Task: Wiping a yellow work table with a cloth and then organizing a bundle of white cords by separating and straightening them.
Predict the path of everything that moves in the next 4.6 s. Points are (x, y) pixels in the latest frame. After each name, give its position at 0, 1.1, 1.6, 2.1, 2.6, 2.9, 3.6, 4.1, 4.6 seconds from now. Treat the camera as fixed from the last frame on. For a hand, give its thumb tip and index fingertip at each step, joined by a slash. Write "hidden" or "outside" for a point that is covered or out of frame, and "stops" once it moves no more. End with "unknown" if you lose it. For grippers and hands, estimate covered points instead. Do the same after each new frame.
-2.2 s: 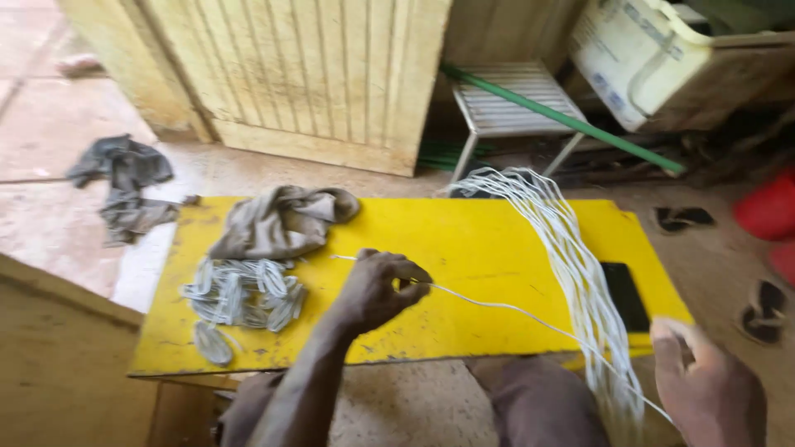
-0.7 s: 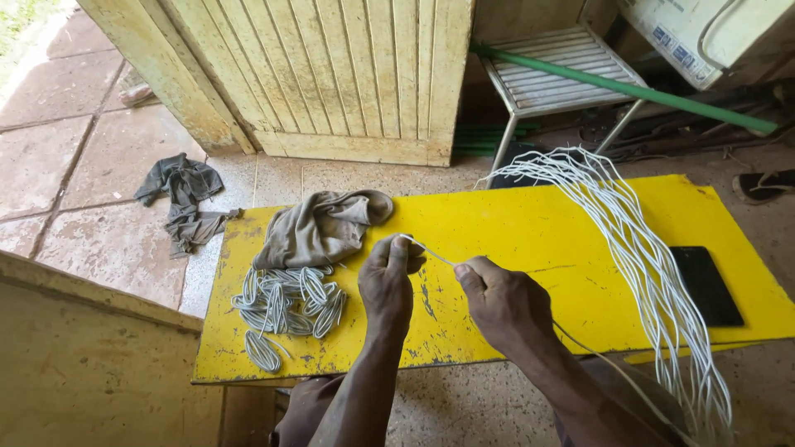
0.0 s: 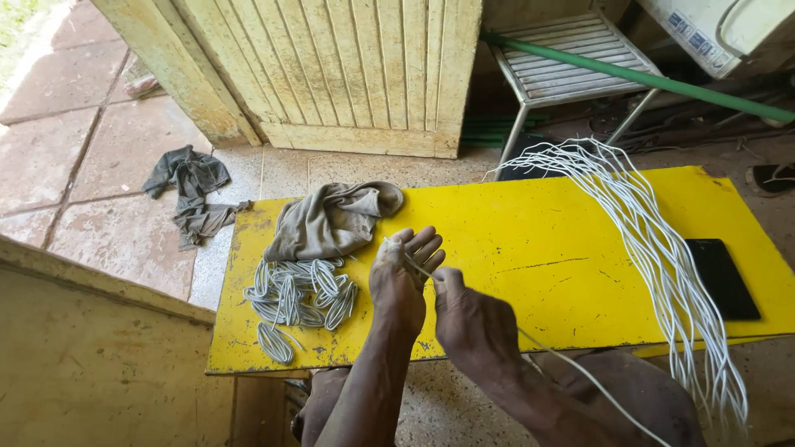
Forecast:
single white cord: (420, 268) (467, 294) (461, 284) (454, 282) (469, 264) (459, 245) (406, 253) (433, 257) (459, 284)
left hand: (395, 236)/(412, 232) (463, 302)/(468, 295) (459, 291)/(464, 286) (451, 292)/(453, 279) (451, 280)/(446, 286) (430, 251)/(439, 259) (385, 242)/(408, 242) (392, 232)/(403, 220) (444, 289)/(438, 294)
right hand: (437, 284)/(441, 277) (479, 284)/(488, 298) (468, 280)/(474, 280) (466, 275)/(476, 274) (498, 261)/(513, 261) (489, 252)/(491, 280) (436, 270)/(437, 309) (476, 275)/(478, 287) (486, 283)/(509, 307)

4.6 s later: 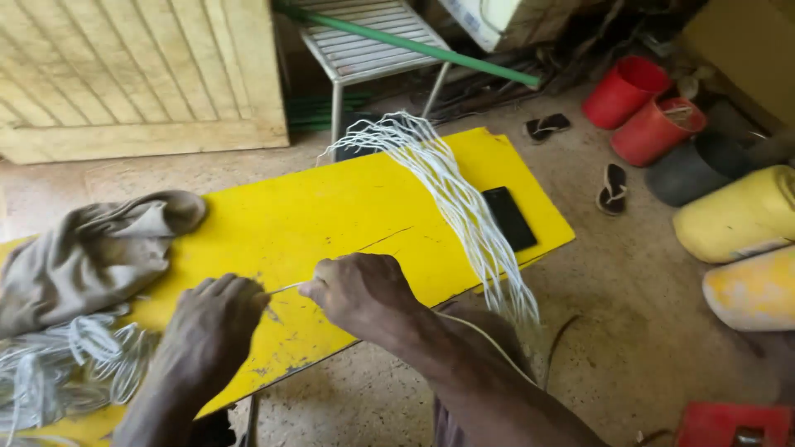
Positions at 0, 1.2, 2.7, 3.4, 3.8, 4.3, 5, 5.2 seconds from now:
single white cord: (283, 289) (220, 297) (133, 262) (119, 303) (140, 317) (174, 364) (292, 313) (283, 313)
left hand: (268, 300)/(266, 305) (141, 266)/(170, 270) (77, 259)/(130, 226) (15, 285)/(137, 274) (10, 283)/(95, 307) (99, 267)/(133, 312) (284, 314)/(275, 352) (285, 314)/(293, 350)
right hand: (308, 281)/(338, 299) (260, 307)/(260, 330) (312, 234)/(321, 244) (293, 283)/(316, 305) (271, 351)/(289, 365) (268, 385)/(286, 406) (302, 311)/(327, 292) (298, 301)/(323, 273)

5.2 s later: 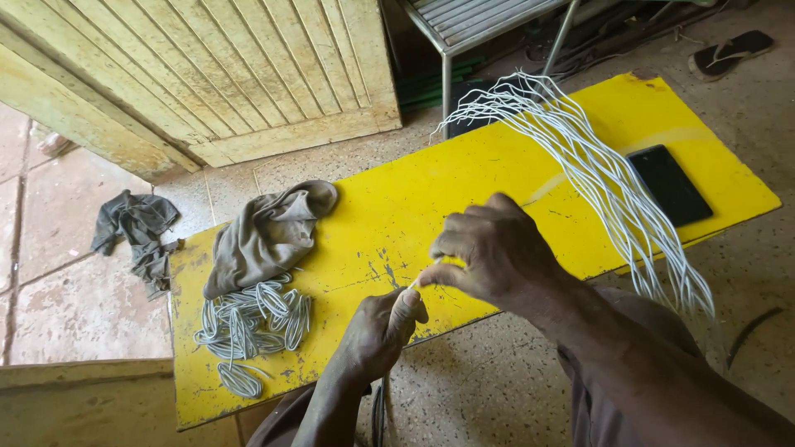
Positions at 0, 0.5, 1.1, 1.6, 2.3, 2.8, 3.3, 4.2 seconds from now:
single white cord: (412, 287) (330, 273) (311, 283) (283, 277) (299, 286) (369, 276) (437, 263) (339, 256)
left hand: (414, 289)/(422, 321) (298, 264)/(361, 273) (252, 271)/(329, 256) (221, 255)/(270, 265) (243, 250)/(284, 264) (351, 241)/(375, 273) (422, 269)/(445, 299) (318, 254)/(347, 224)
right hand: (425, 277)/(447, 250) (391, 246)/(399, 246) (369, 277)/(376, 282) (399, 314)/(381, 290) (387, 377)/(354, 321) (411, 366)/(399, 368) (438, 226)/(444, 236) (414, 240)/(420, 263)

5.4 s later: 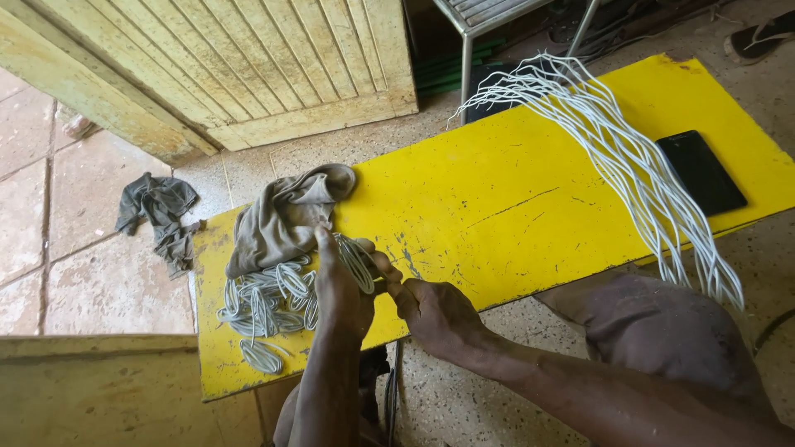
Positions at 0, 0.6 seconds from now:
single white cord: (355, 263) (331, 256)
left hand: (326, 228)/(378, 246) (290, 231)/(328, 239)
right hand: (394, 286)/(408, 317) (410, 329)/(388, 283)

